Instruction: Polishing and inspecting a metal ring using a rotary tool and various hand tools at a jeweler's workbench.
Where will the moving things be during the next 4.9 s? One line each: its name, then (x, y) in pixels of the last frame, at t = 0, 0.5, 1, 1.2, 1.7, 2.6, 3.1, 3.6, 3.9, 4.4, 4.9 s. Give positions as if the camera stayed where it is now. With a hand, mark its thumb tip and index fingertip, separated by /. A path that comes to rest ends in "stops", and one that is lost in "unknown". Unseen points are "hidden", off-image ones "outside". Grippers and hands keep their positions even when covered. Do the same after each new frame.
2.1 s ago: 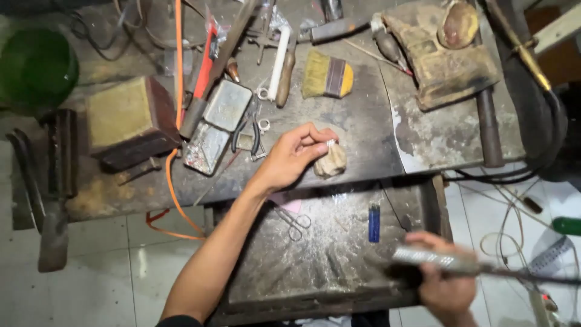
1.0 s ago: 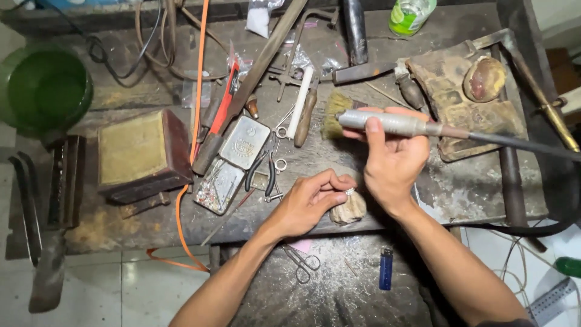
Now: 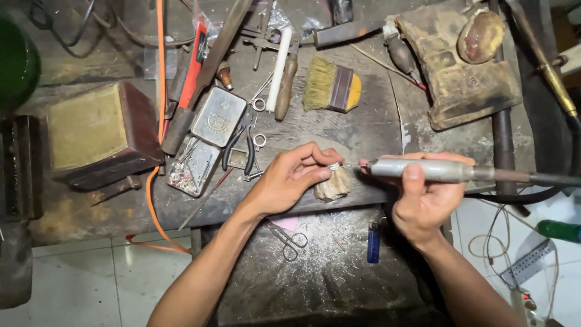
silver rotary tool handpiece: (419, 170) (410, 175) (401, 181) (402, 181) (402, 178) (407, 182) (405, 182) (399, 185) (398, 183) (397, 185) (391, 187)
right hand: (414, 166)/(432, 160) (396, 168)/(410, 164) (371, 176)/(384, 169) (372, 175)/(379, 168) (371, 173)/(376, 167) (382, 174)/(386, 169) (377, 172)/(381, 168) (365, 177)/(374, 172) (365, 176)/(373, 171) (365, 178)/(376, 171) (359, 179)/(371, 171)

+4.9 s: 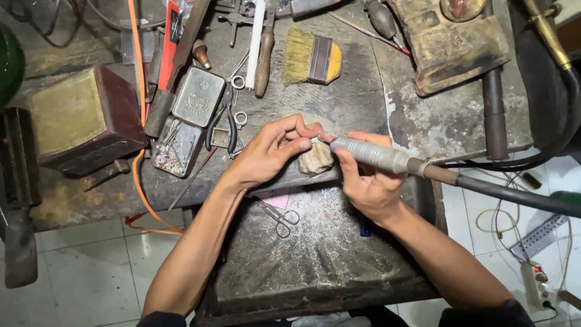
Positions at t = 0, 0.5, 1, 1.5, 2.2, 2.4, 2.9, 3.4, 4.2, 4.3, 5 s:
silver rotary tool handpiece: (370, 154) (389, 151) (385, 151) (386, 146) (389, 143) (389, 145) (385, 147) (380, 144) (380, 150) stops
left hand: (312, 142)/(314, 139) (307, 142)/(313, 138) (305, 134)/(313, 126) (302, 124)/(307, 126) (308, 134)/(307, 123) (315, 144)/(315, 126) (311, 142)/(311, 141) stops
right hand: (339, 148)/(350, 140) (359, 142)/(368, 137) (356, 144)/(362, 137) (359, 141)/(363, 130) (363, 138)/(365, 127) (360, 137)/(362, 128) (356, 141)/(363, 133) (349, 139)/(358, 136) (350, 141)/(360, 137) (345, 143)/(357, 137) (345, 140)/(356, 136)

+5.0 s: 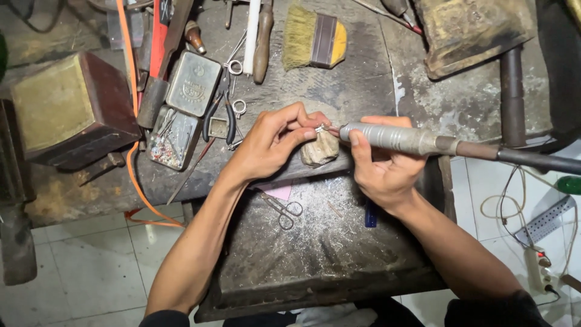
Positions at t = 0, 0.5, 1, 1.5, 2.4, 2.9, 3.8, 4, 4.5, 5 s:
silver rotary tool handpiece: (388, 138) (389, 137) (393, 130) (394, 136) (400, 136) (423, 133) (393, 191) (357, 196) (321, 193) (333, 194)
silver ring: (320, 128) (320, 129) (320, 129) (320, 129) (320, 129) (318, 128) (259, 126) stops
thin metal rotary bit: (330, 129) (330, 129) (331, 128) (331, 128) (334, 129) (351, 121) (309, 195) (301, 209) (280, 206) (287, 211)
left hand: (318, 133)/(314, 134) (318, 134)/(312, 135) (318, 133)/(313, 134) (317, 134)/(313, 131) (317, 132)/(314, 131) (314, 139)/(315, 125) (329, 236)/(320, 195) (323, 218)/(320, 197) (296, 204)/(291, 205) (303, 208)/(295, 218)
right hand: (352, 128)/(364, 123) (353, 131)/(367, 124) (362, 126)/(369, 116) (359, 128)/(372, 123) (366, 124)/(373, 119) (390, 120)/(395, 109) (376, 203)/(378, 182) (347, 214)/(346, 211) (306, 207)/(307, 190) (259, 77)/(269, 79)

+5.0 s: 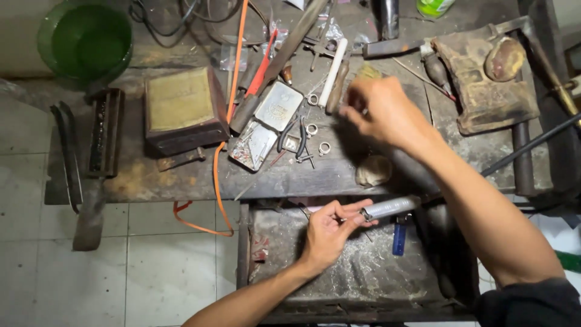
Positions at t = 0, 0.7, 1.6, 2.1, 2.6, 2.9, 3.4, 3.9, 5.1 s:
silver rotary tool handpiece: (390, 208) (397, 201) (397, 180) (411, 182) (410, 184) (407, 181) (387, 167) (393, 171) (406, 187)
T-shaped metal chuck key: (306, 159) hidden (409, 187) (405, 188) (389, 187) (387, 186) (370, 184) hidden hidden
thin metal rotary bit: (347, 219) hidden (354, 185) (366, 191) (364, 193) (363, 192) hidden hidden (252, 124)
left hand: (362, 218)/(354, 226) (329, 236)/(322, 230) (371, 189)/(368, 174) (382, 196)/(382, 182) (380, 197)/(379, 184) (373, 195)/(368, 198) (356, 172)/(356, 174) (356, 178)/(358, 177) (248, 133)/(249, 120)
right hand: (345, 109)/(351, 112) (317, 169)/(312, 162) (410, 193)/(409, 189) (408, 196)/(409, 190) (393, 195)/(393, 192) (388, 198)/(387, 189) (388, 175)/(373, 166) (381, 175)/(373, 172) (404, 189)/(393, 190)

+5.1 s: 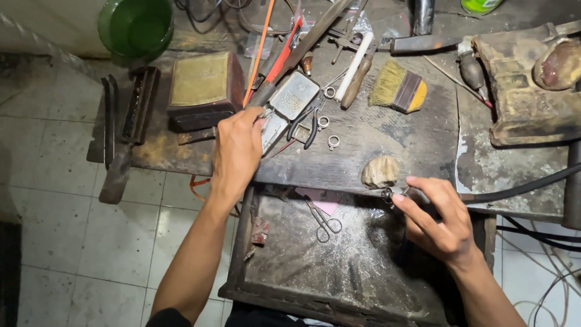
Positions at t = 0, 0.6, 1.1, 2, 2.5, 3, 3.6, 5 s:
silver rotary tool handpiece: (413, 197) (415, 196) (415, 194) (415, 194) (411, 193) (411, 192) (397, 199) (380, 166)
small metal rotary burr: hidden hidden hidden hidden (282, 114) (261, 115) (362, 182) (343, 163)
left hand: (260, 122)/(264, 109) (263, 129)/(272, 106) (271, 130)/(279, 100) (270, 126)/(285, 102) (264, 117)/(273, 112) (245, 110)/(246, 104) (354, 173)/(356, 173) (336, 154)/(332, 158)
right hand: (412, 198)/(397, 197) (408, 197)/(390, 198) (406, 199)/(389, 198) (404, 199)/(387, 195) (403, 197)/(385, 194) (404, 196)/(387, 193) (389, 194)/(380, 180) (367, 163)/(361, 157)

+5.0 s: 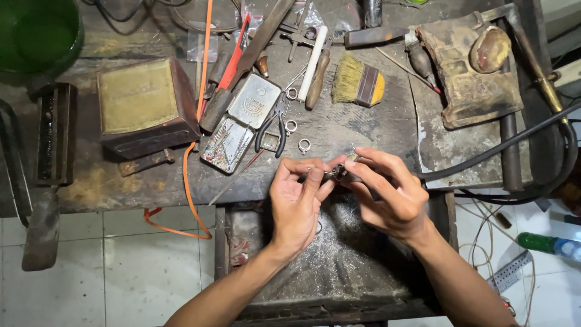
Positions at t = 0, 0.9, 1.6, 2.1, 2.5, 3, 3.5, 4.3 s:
silver rotary tool handpiece: (368, 174) (366, 172) (368, 167) (367, 164) (367, 162) stops
left hand: (317, 165)/(312, 168) (315, 165)/(310, 167) (328, 169)/(331, 163) (331, 170)/(332, 164) (331, 168)/(332, 162) (330, 167)/(332, 161) (332, 168)/(327, 149) (327, 166)/(321, 165)
right hand: (353, 171)/(348, 166) (350, 171)/(344, 168) (347, 176)/(342, 167) (355, 182)/(346, 165) (373, 182)/(349, 161) (385, 182)/(346, 156) (371, 183)/(343, 152) (366, 183)/(345, 158)

